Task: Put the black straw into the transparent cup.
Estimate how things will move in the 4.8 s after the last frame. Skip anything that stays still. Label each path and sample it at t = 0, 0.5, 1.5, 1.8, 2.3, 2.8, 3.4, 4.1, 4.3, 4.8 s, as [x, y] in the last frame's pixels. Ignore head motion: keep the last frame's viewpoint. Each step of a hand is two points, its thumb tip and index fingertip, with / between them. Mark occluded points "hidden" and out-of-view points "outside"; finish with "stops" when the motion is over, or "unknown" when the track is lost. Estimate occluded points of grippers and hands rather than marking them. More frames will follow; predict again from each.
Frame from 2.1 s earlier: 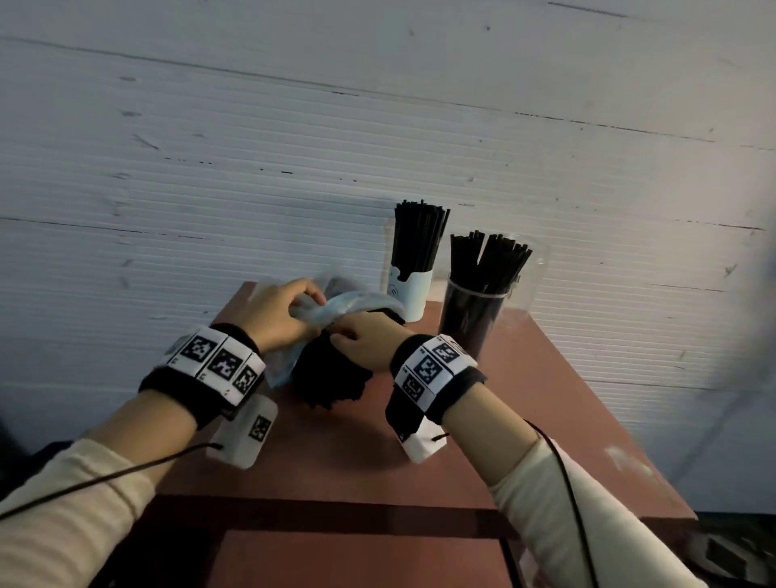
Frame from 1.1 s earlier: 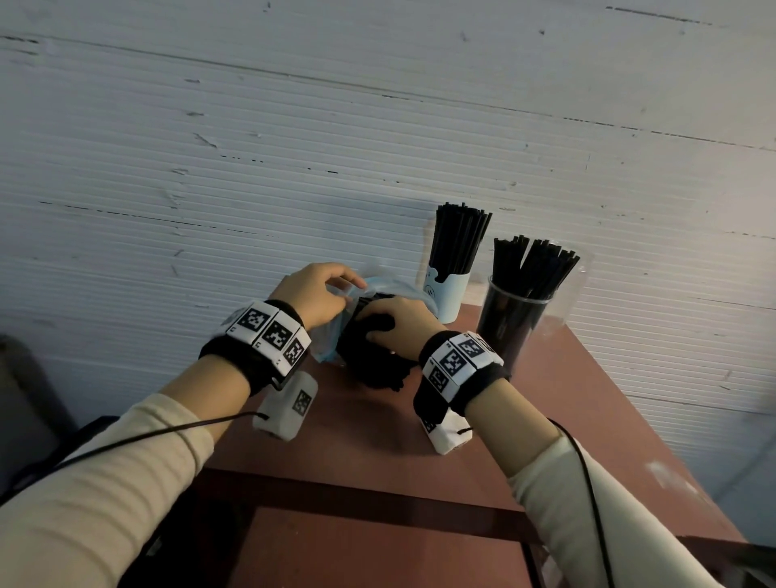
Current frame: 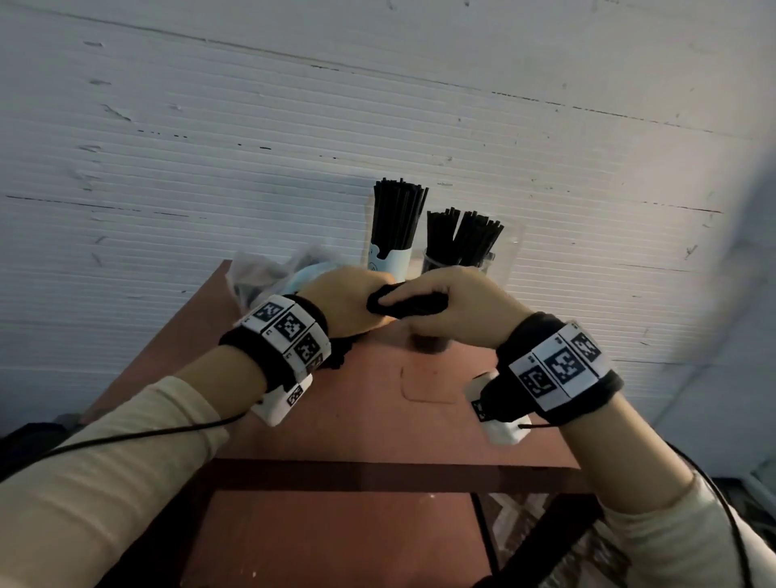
bundle of black straws: [394, 303] [423, 264] [410, 309] [411, 312] [443, 312] [531, 189] [492, 191] [460, 236] [460, 238] hidden
left hand: [394, 299]/[387, 297] [457, 271]/[446, 292] [444, 320]/[426, 350] [441, 325]/[425, 349] [471, 351]/[465, 360] [493, 288]/[415, 203] [462, 288]/[448, 245] [470, 292]/[451, 247] stops
right hand: [404, 319]/[379, 294] [434, 210]/[421, 151] [407, 255]/[401, 246] [411, 261]/[409, 239] [408, 324]/[408, 292] [513, 160]/[514, 169] [469, 179]/[484, 193] [460, 197]/[451, 185] [461, 205]/[449, 183] [452, 218]/[453, 189]

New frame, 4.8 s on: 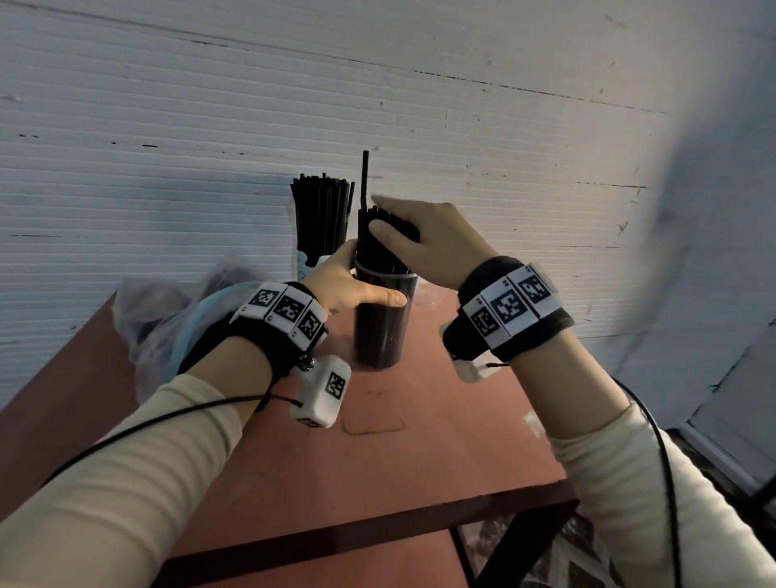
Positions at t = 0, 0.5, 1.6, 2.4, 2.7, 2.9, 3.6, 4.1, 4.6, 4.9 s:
bundle of black straws: hidden hidden [226, 347] [220, 342] [237, 336] [242, 333] [323, 335] [356, 290] [344, 333] [342, 333]
plastic bag of black straws: [184, 325] [184, 325] [207, 346] [196, 338] [205, 341] [208, 339] [188, 327] stops
left hand: [412, 300]/[382, 249] [413, 300]/[380, 257] [199, 345]/[221, 315] [172, 324]/[203, 293] [187, 332]/[210, 299] [190, 333]/[211, 297] [325, 335]/[311, 331] [398, 307]/[388, 316] [384, 325]/[384, 325] [381, 346]/[376, 353]
right hand: [376, 219]/[376, 183] [380, 226]/[372, 190] [208, 352]/[213, 346] [215, 345]/[200, 329] [222, 358]/[204, 333] [237, 350]/[209, 330] [332, 362]/[299, 329] [349, 201]/[355, 154] [319, 275]/[315, 236] [320, 284]/[308, 241]

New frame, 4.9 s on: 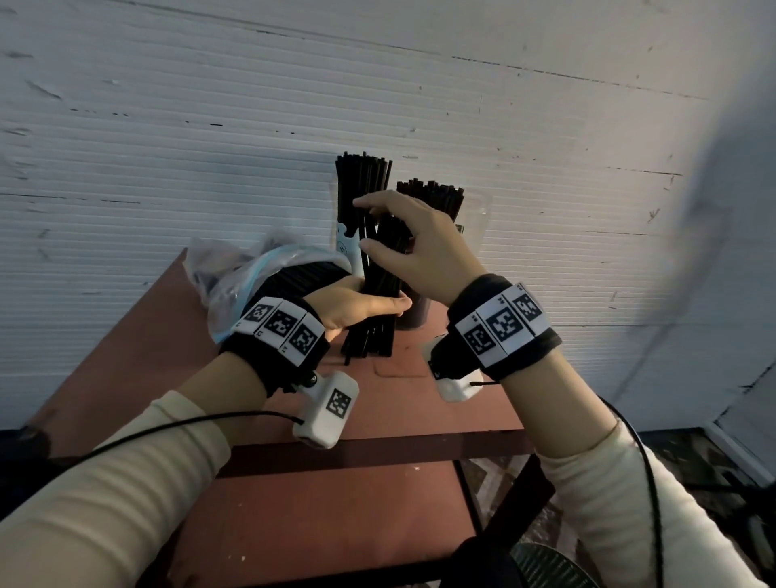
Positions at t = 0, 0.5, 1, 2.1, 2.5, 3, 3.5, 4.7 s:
bundle of black straws: [380, 285] [381, 284] [387, 259] [477, 135] [437, 176] [432, 174] [426, 177] [422, 177]
left hand: [412, 300]/[407, 308] [413, 297]/[399, 321] [425, 291]/[409, 310] [437, 258]/[429, 227] [438, 254]/[424, 221] [429, 262]/[424, 226] [419, 259]/[408, 225] [406, 263]/[408, 225]
right hand: [365, 239]/[357, 203] [372, 234]/[375, 218] [371, 255]/[403, 185] [454, 125]/[466, 143] [408, 174]/[431, 187] [447, 157]/[450, 124] [442, 177]/[444, 154] [435, 160]/[437, 132]

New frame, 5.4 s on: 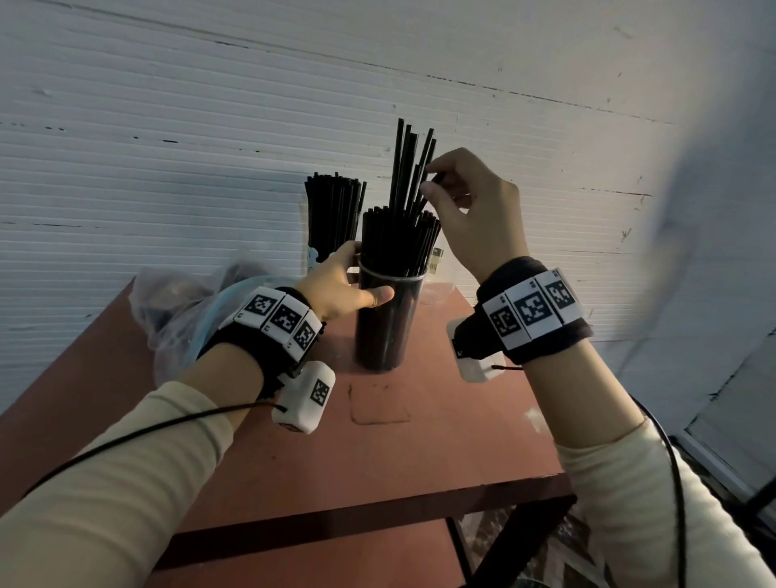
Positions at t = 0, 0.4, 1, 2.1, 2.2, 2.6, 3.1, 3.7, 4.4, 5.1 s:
single black straw: hidden hidden hidden hidden hidden hidden hidden [423, 210] [439, 216] [449, 211]
right hand: [430, 181]/[428, 170] [409, 176]/[402, 150] [408, 171]/[420, 110] [428, 217]/[422, 190] [427, 221]/[416, 198] [420, 233]/[415, 203] [405, 187]/[394, 173] [427, 194]/[432, 183] [456, 182]/[457, 166] [443, 213]/[439, 213]

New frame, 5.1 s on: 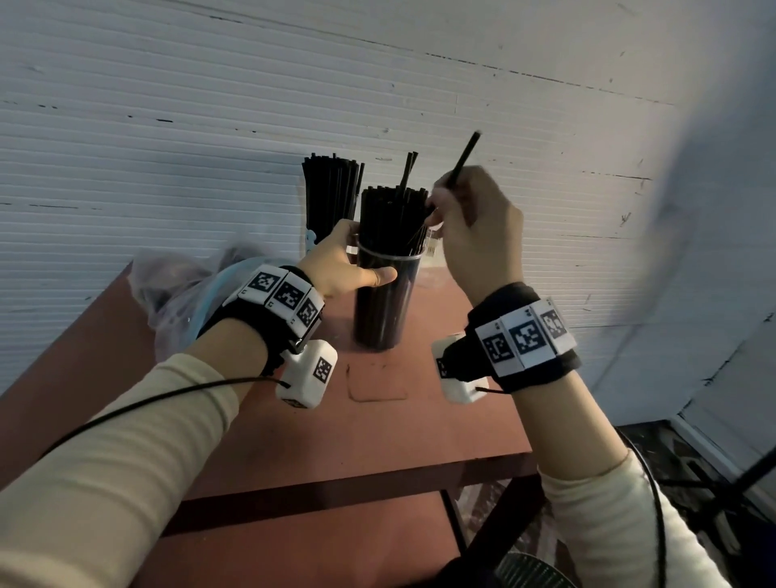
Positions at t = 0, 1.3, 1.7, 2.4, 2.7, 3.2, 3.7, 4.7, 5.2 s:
single black straw: [446, 189] [411, 184] [412, 198] [417, 201] [410, 232] hidden hidden hidden hidden
right hand: [441, 191]/[436, 192] [412, 178]/[410, 134] [410, 200]/[410, 200] [413, 201]/[413, 204] [407, 230]/[405, 227] [407, 230]/[406, 235] [389, 170]/[397, 135] [404, 182]/[407, 199] [399, 181]/[410, 207]

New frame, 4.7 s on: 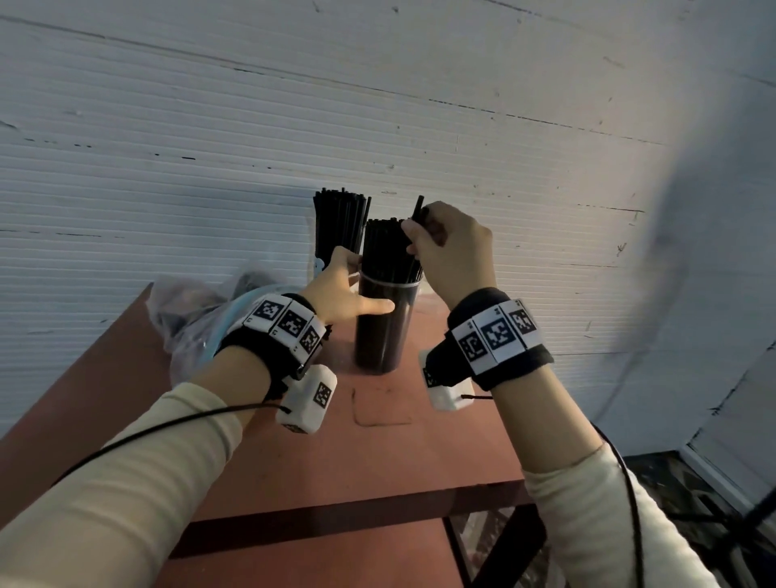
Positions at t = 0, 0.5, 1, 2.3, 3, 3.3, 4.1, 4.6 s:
single black straw: [415, 230] [409, 236] [415, 244] [429, 222] [414, 242] [408, 260] hidden hidden
right hand: [409, 218]/[411, 233] [404, 217]/[414, 240] [411, 239]/[409, 232] [418, 229]/[425, 239] [415, 243]/[412, 253] [407, 269]/[411, 275] [396, 270]/[395, 276] [403, 250]/[399, 236]

